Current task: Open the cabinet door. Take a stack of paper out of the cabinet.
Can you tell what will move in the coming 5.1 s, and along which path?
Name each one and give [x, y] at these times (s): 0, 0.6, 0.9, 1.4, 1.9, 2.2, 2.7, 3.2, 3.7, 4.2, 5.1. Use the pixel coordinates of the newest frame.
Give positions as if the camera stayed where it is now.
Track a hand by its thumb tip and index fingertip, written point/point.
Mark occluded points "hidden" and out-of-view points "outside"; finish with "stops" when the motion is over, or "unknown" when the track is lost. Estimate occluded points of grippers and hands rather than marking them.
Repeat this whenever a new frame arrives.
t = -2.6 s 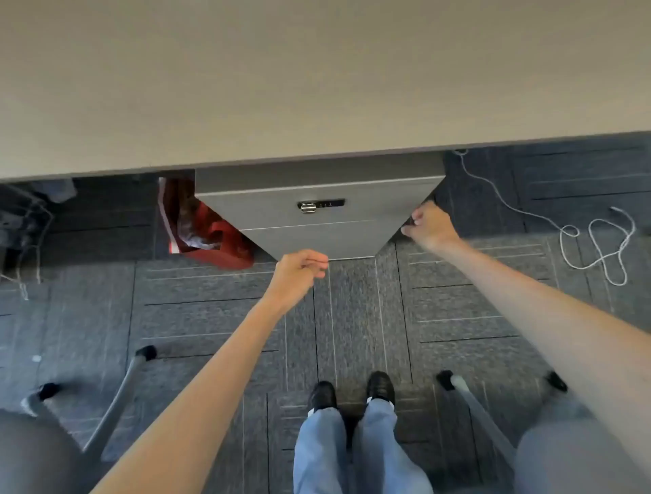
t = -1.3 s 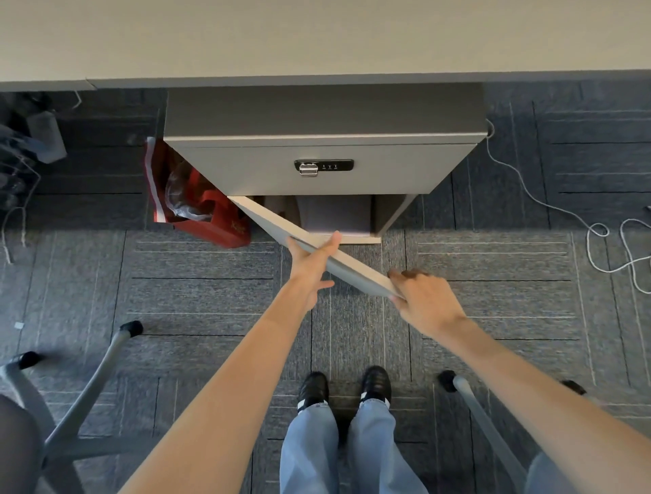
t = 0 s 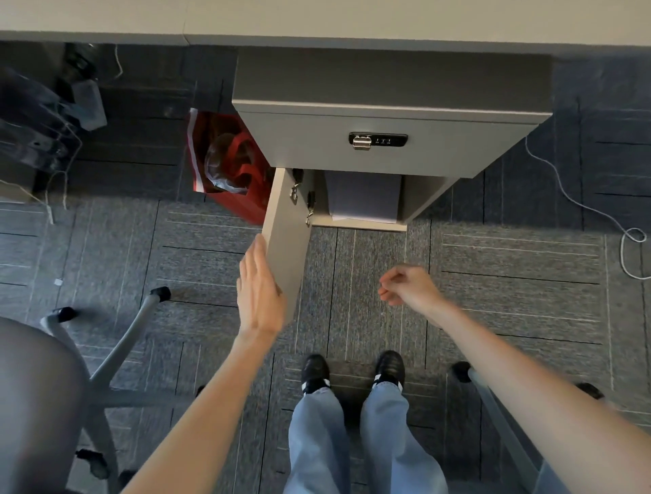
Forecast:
grey cabinet door: [288, 242] [275, 221] stops
stack of white paper: [363, 197] [363, 197] [363, 197] [362, 193] [361, 191] [362, 193] [361, 192] [355, 193] [362, 189] [364, 205] [513, 332]
left hand: [271, 284]/[262, 238] [335, 221]/[347, 204] [342, 203]/[350, 191] [343, 200]/[324, 186] [342, 190]/[335, 187] [341, 192]/[341, 193] [345, 199]/[347, 198] [332, 199]/[323, 190] [342, 199]/[332, 194] [335, 216]/[323, 211] [389, 318]/[385, 303]
right hand: [384, 284]/[380, 282] [389, 237]/[380, 238] [388, 211]/[387, 207] [378, 198]/[395, 187] [377, 199]/[391, 180] [379, 194]/[393, 182] [381, 192]/[390, 185] [375, 194]/[374, 191] [381, 199]/[384, 191] [392, 220]/[388, 211] [510, 368]/[503, 346]

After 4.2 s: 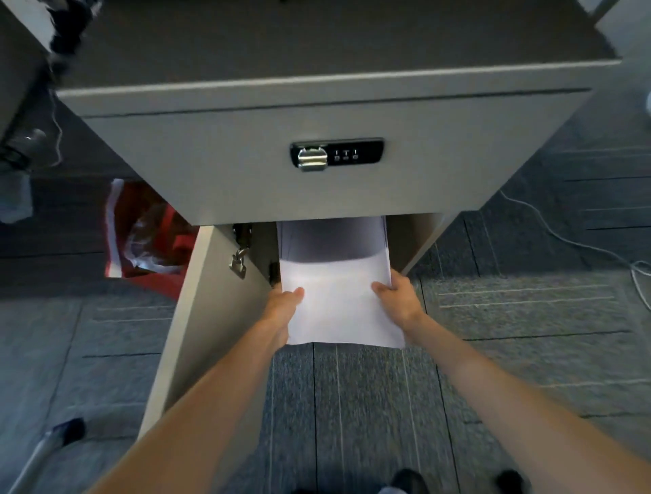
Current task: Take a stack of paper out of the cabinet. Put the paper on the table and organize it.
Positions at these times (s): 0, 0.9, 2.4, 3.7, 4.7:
stack of white paper: [337, 267] outside hidden hidden hidden
left hand: [301, 290]/[286, 285] outside/[411, 477] unknown
right hand: [378, 285]/[370, 274] outside unknown

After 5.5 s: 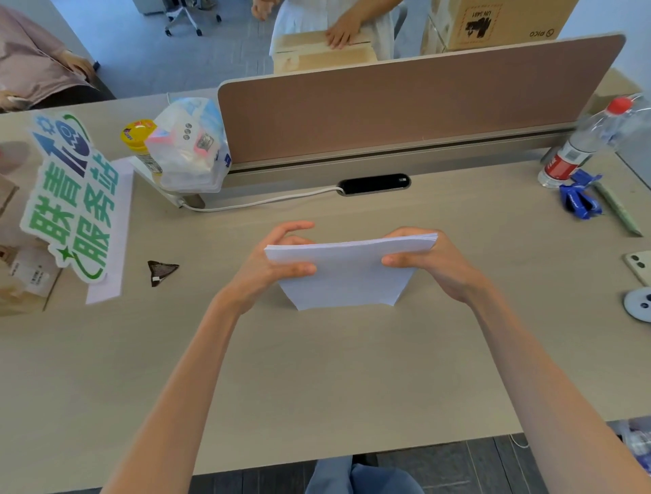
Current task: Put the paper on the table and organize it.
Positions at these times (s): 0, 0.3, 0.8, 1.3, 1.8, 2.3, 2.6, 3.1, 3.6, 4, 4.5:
stack of white paper: [349, 271] [341, 273] [286, 288] [284, 281] [288, 279] [287, 278] [285, 275] [286, 276] stops
left hand: [317, 271]/[317, 231] [312, 250]/[315, 241] [262, 242]/[260, 239] [251, 237]/[251, 236] [256, 239]/[243, 234] [247, 240]/[237, 237] [264, 261]/[265, 246] [272, 276]/[271, 254] [271, 268]/[275, 261] [271, 233]/[270, 217] [271, 236]/[269, 220]
right hand: [383, 263]/[384, 255] [372, 245]/[369, 232] [312, 237]/[313, 235] [318, 231]/[318, 231] [316, 229]/[320, 224] [317, 232]/[320, 226] [312, 261]/[313, 246] [303, 278]/[303, 255] [304, 271]/[305, 261] [291, 235]/[295, 219] [290, 239]/[294, 219]

